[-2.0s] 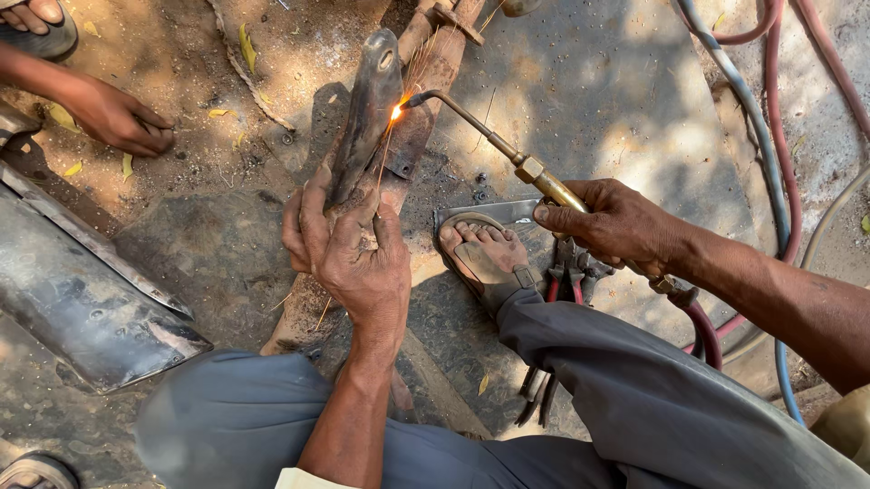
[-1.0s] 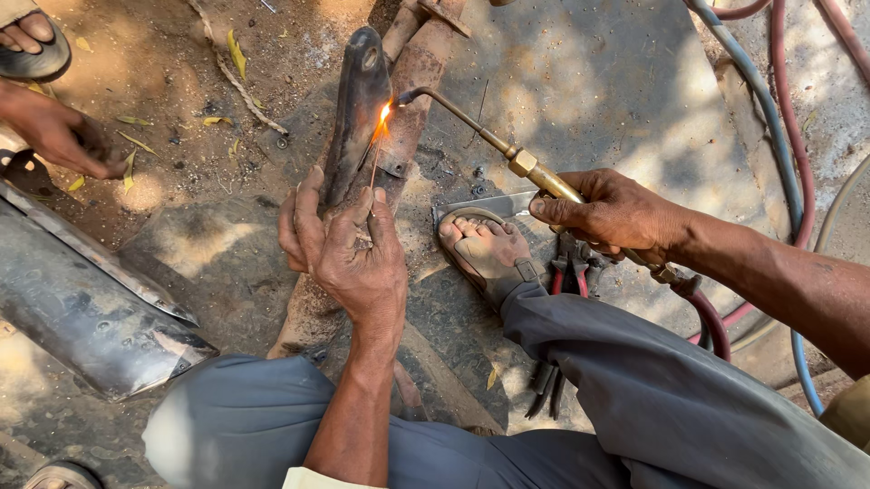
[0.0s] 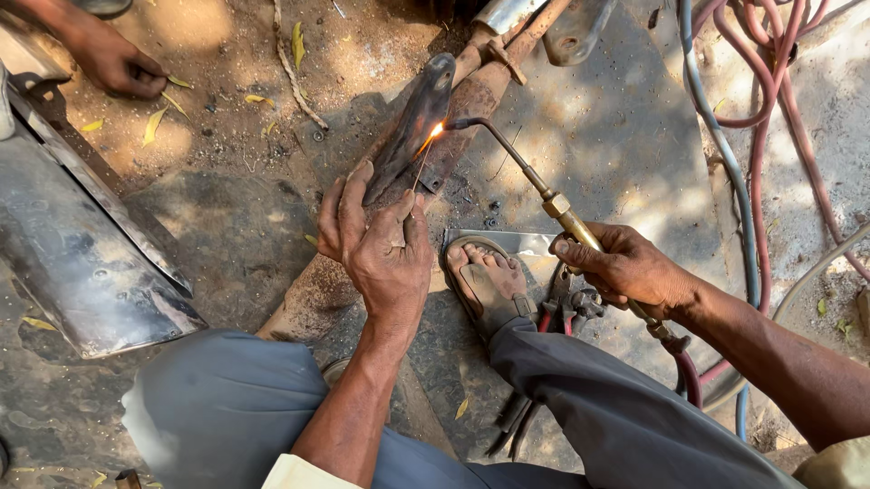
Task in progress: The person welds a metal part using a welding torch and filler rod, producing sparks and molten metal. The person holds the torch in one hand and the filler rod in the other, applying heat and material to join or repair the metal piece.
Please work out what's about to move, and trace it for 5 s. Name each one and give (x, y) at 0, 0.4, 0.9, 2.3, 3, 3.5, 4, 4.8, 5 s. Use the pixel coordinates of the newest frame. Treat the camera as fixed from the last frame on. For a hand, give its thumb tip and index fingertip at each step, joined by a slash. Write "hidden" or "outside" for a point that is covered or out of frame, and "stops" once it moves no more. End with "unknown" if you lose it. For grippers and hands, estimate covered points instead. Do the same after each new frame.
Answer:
short filler rod stub: (420, 168) (425, 170) (453, 167) (496, 160) (485, 165) (488, 162) (482, 162) (476, 162) (470, 165)

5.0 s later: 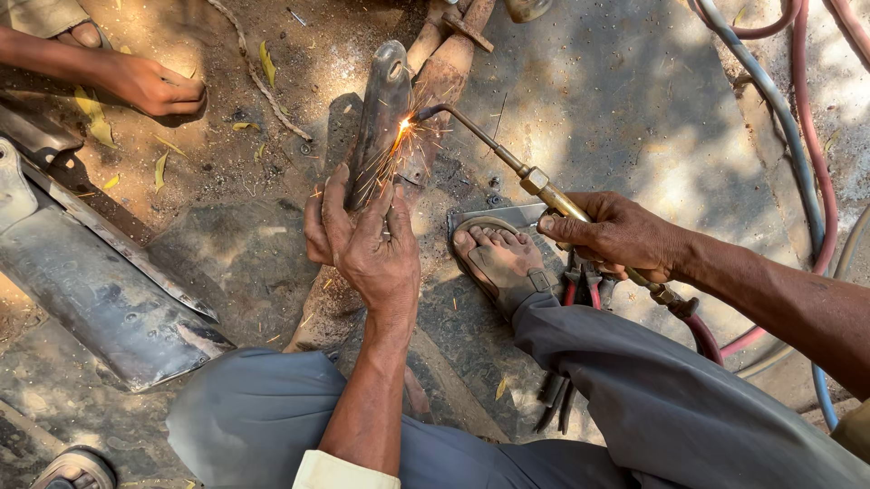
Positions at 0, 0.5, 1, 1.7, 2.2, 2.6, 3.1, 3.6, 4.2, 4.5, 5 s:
brass gas welding torch: (534, 181) (534, 181) (532, 179) (535, 182) (532, 183) (554, 170) (629, 202) (790, 133) (760, 58) outside outside
short filler rod stub: (396, 163) (396, 165) (397, 162) (398, 164) (396, 165) (396, 165) (358, 82) stops
left hand: (401, 197)/(396, 189) (402, 194)/(397, 186) (397, 193)/(395, 187) (403, 196)/(396, 188) (403, 197)/(397, 191) (399, 195)/(394, 190) (413, 222)/(360, 185) (397, 252)/(347, 227) (350, 319)/(318, 299) (315, 352)/(295, 340) (236, 424)/(233, 416)
right hand: (548, 225)/(557, 246) (545, 227)/(538, 232) (546, 226)/(547, 238) (547, 226)/(549, 241) (544, 230)/(547, 244) (555, 221)/(555, 226) (612, 253)/(604, 243) (735, 199)/(731, 156) (746, 133)/(734, 114) (673, 106)/(667, 104) (687, 36)/(679, 40)

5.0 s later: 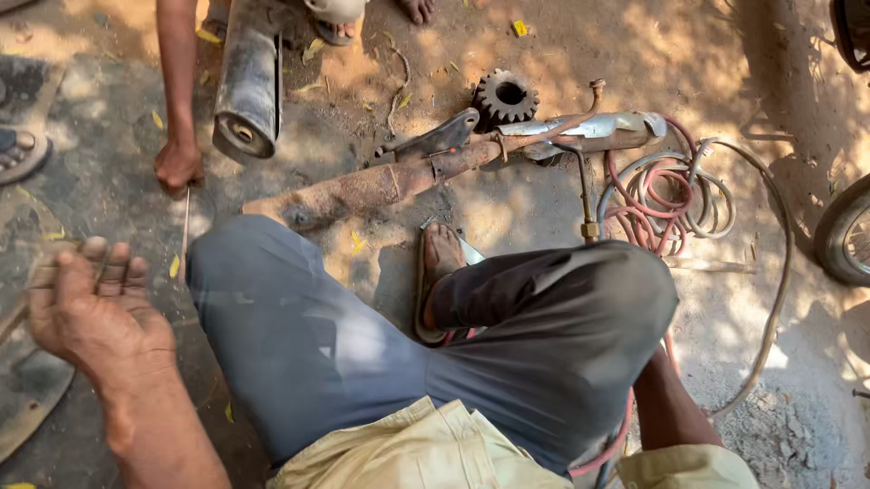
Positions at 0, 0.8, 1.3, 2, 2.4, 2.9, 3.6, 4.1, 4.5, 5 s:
brass gas welding torch: (589, 230) (616, 248) (558, 224) (507, 235) (507, 236) (506, 235) (508, 233) (518, 218) (512, 225) (509, 224)
long thin filler rod: (186, 231) (300, 210) (322, 184) (337, 204) (339, 207) (340, 205) (343, 206) (342, 205) (338, 211) (332, 209)
left hand: (64, 255)/(61, 250) (272, 193)/(280, 186) (360, 177)/(358, 166) (360, 189)/(347, 186) (365, 193)/(352, 189) (365, 195)/(352, 188) (368, 195)/(356, 189) (371, 194)/(357, 186) (377, 194)/(369, 187) (369, 195)/(361, 189)
right hand: (580, 274)/(575, 277) (572, 289)/(568, 295) (554, 251)/(552, 257) (505, 252)/(506, 262) (506, 254)/(506, 264) (505, 253)/(505, 262) (506, 252)/(511, 266) (511, 245)/(513, 250) (507, 251)/(512, 253) (505, 250)/(511, 256)

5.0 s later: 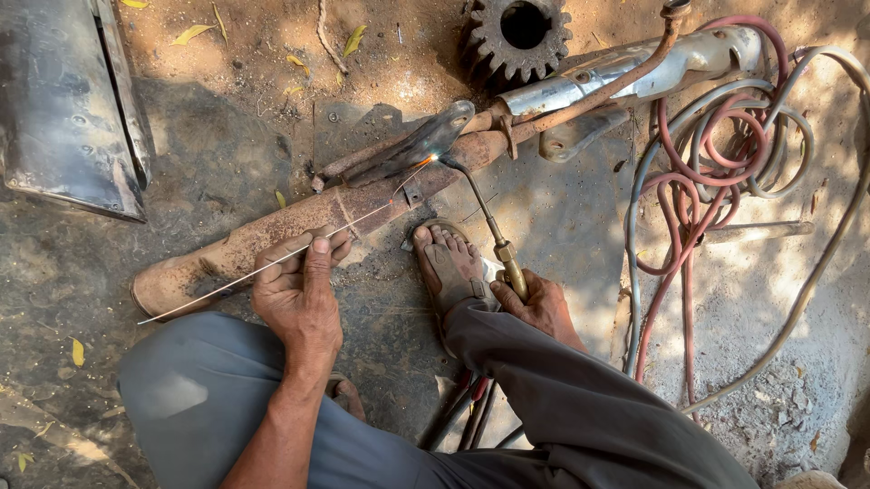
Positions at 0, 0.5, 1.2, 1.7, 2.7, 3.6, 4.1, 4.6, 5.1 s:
right hand: (495, 287)/(501, 287) (494, 281)/(498, 280) (492, 279)/(494, 278) (490, 280)/(492, 280) stops

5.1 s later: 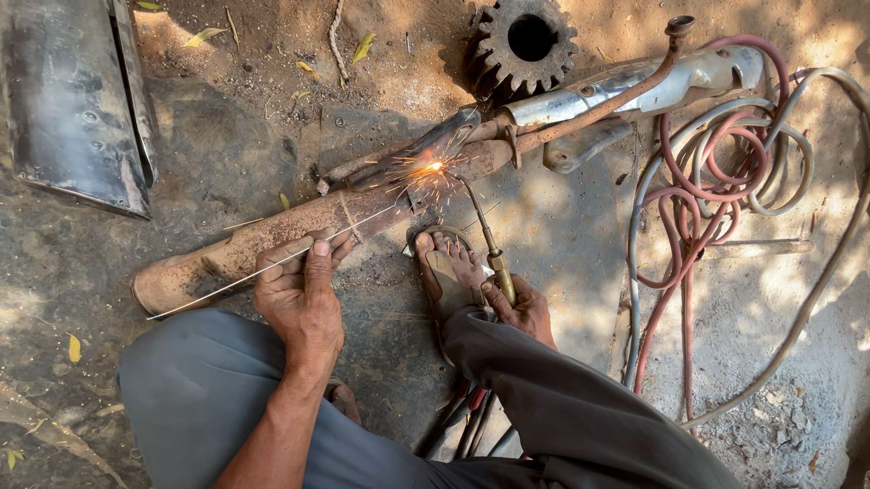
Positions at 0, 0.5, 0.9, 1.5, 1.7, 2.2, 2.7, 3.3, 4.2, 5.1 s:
right hand: (486, 285)/(487, 286) (485, 287)/(487, 287) (485, 287)/(487, 285) (483, 284)/(484, 287) (484, 287)/(484, 286) (481, 287)/(482, 289) (480, 288)/(480, 290) (482, 287)/(478, 287) (475, 289)/(473, 295) (473, 291)/(470, 291)

